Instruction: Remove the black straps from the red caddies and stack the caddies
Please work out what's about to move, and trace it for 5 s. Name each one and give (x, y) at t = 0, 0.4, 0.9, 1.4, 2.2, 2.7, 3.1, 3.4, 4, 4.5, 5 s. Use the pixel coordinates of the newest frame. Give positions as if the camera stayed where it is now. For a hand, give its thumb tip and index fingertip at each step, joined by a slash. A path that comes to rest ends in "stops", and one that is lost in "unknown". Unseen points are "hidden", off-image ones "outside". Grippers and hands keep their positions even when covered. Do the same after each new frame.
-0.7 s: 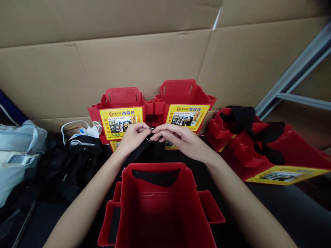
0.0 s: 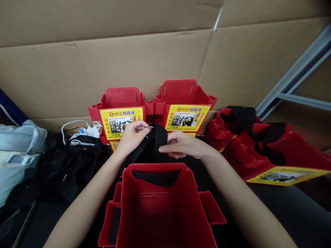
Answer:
black strap with metal rings: (155, 136) (154, 133) (153, 135) (154, 133) (156, 134) (157, 129) (158, 135) (155, 134) (153, 135) (153, 132) (147, 135)
left hand: (150, 129)/(150, 131) (151, 131)/(153, 134) (149, 131)/(151, 133) (153, 132)/(152, 136) (157, 128)/(155, 133) (154, 129)/(155, 133) (154, 133)/(156, 137) (153, 131)/(157, 135) (152, 131)/(157, 131) (151, 124)/(155, 126) (148, 125)/(151, 120)
right hand: (160, 147)/(162, 150) (158, 132)/(164, 137) (150, 141)/(164, 146) (156, 138)/(158, 146) (158, 138)/(159, 143) (162, 130)/(156, 134) (161, 141)/(160, 143) (158, 134)/(164, 138) (152, 144)/(159, 145) (152, 139)/(151, 136) (152, 160)/(158, 156)

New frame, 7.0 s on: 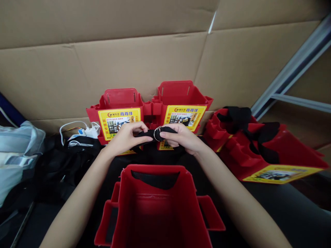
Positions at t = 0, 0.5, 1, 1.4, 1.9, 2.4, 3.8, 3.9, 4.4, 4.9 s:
black strap with metal rings: (155, 134) (152, 136) (152, 140) (153, 140) (153, 137) (153, 136) (142, 197) (141, 195) (139, 181) (147, 195)
left hand: (152, 139)/(148, 134) (143, 137)/(133, 139) (153, 144)/(150, 137) (157, 146)/(153, 146) (155, 137)/(148, 146) (147, 137)/(144, 141) (132, 179)/(133, 173) (127, 153)/(125, 152) (140, 144)/(139, 148) (137, 208)/(132, 211)
right hand: (160, 133)/(159, 135) (157, 133)/(156, 135) (153, 133)/(151, 133) (154, 140)/(150, 133) (157, 134)/(152, 132) (170, 138)/(169, 134) (172, 188)/(171, 184) (162, 174)/(164, 164) (144, 167)/(144, 153) (169, 203)/(162, 205)

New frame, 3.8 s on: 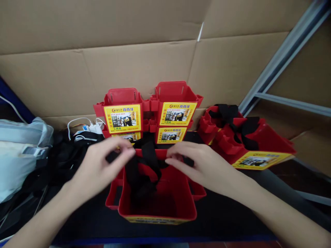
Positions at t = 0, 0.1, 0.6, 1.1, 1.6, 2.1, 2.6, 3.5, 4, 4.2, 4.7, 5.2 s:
red caddy with yellow label: (157, 187) (157, 187) (157, 187) (157, 187) (157, 187) (157, 187) (157, 187) (149, 176) (169, 175) (245, 130) (253, 92) (247, 100)
black strap with metal rings: (143, 169) (142, 170) (140, 163) (147, 167) (147, 172) (146, 179) (145, 165) (144, 160) (166, 152) (252, 100) (251, 73) (243, 82)
left hand: (135, 155)/(135, 153) (130, 138)/(128, 139) (141, 133)/(140, 138) (140, 176)/(136, 178) (146, 162)/(138, 167) (147, 174)/(136, 167) (130, 178)/(140, 174) (130, 207)/(132, 203) (125, 190)/(129, 170) (122, 190)/(130, 171) (123, 193)/(133, 171) (125, 192)/(132, 170)
right hand: (166, 161)/(165, 160) (158, 151)/(160, 146) (144, 150)/(144, 140) (163, 173)/(158, 174) (161, 159)/(165, 160) (150, 161)/(145, 159) (154, 159)/(151, 152) (154, 206)/(145, 187) (190, 190)/(189, 190) (278, 148)/(262, 142) (268, 93)/(262, 91) (258, 104)/(257, 101)

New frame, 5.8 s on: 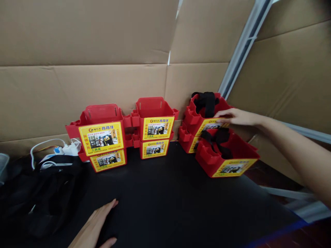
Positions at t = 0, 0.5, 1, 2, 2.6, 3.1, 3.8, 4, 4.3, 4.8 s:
red caddy with yellow label: (156, 119) (156, 119) (156, 119) (156, 119) (154, 120) (166, 109) (130, 177) (130, 177) (131, 177) (129, 182)
left hand: (110, 230)/(115, 200) (109, 234)/(113, 202) (113, 231)/(121, 204) (125, 199)/(132, 184) (124, 197)/(131, 189) (124, 196)/(131, 187) (86, 178)/(97, 162) (91, 167)/(92, 154) (96, 161)/(95, 148) unknown
right hand: (216, 120)/(214, 122) (219, 119)/(213, 117) (212, 126)/(214, 112) (140, 204)/(131, 186) (161, 121)/(161, 118) (173, 128)/(176, 122) (153, 178)/(154, 158) (157, 172)/(156, 154) (155, 171)/(155, 155) (153, 178)/(153, 161)

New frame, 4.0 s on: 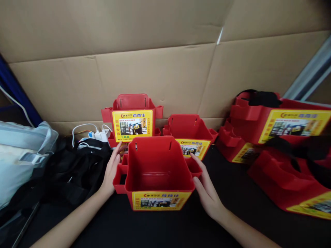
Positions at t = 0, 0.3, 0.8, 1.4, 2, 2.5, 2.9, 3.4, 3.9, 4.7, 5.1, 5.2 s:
red caddy with yellow label: (158, 174) (158, 174) (156, 180) (157, 198) (192, 206) stops
black strap with metal rings: hidden hidden hidden (90, 149) (129, 125) (158, 123) (138, 135) (163, 131) (166, 148) (169, 149) (168, 147) (167, 147)
right hand: (194, 175)/(193, 153) (191, 174)/(191, 154) (189, 182)/(189, 161) (222, 203)/(200, 175) (136, 131)/(125, 114) (229, 105)/(227, 107) (194, 148)/(184, 121) (196, 130)/(196, 133) (171, 146)/(171, 146) (177, 147)/(179, 149) (195, 137)/(203, 149) (177, 144)/(186, 156)

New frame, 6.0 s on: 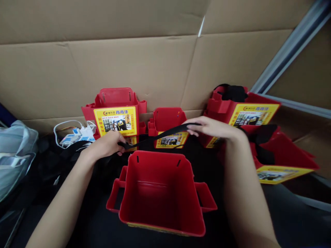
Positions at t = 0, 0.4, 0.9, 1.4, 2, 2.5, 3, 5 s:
red caddy with yellow label: (161, 192) (161, 192) (161, 192) (161, 192) (156, 189) (147, 183) (152, 191) (152, 179)
black strap with metal rings: (155, 137) (156, 132) (159, 135) (161, 137) (162, 138) (153, 143) hidden (145, 148)
left hand: (123, 149)/(126, 151) (149, 150)/(153, 131) (135, 137)/(137, 142) (141, 139)/(144, 133) (147, 157)/(146, 157) (141, 153)/(143, 151) (167, 160)/(158, 165) (138, 163)/(133, 154)
right hand: (185, 129)/(185, 133) (166, 129)/(172, 138) (189, 129)/(178, 126) (187, 148)/(179, 135) (170, 152)/(169, 137) (162, 155)/(156, 142) (166, 147)/(154, 146) (164, 156)/(163, 159)

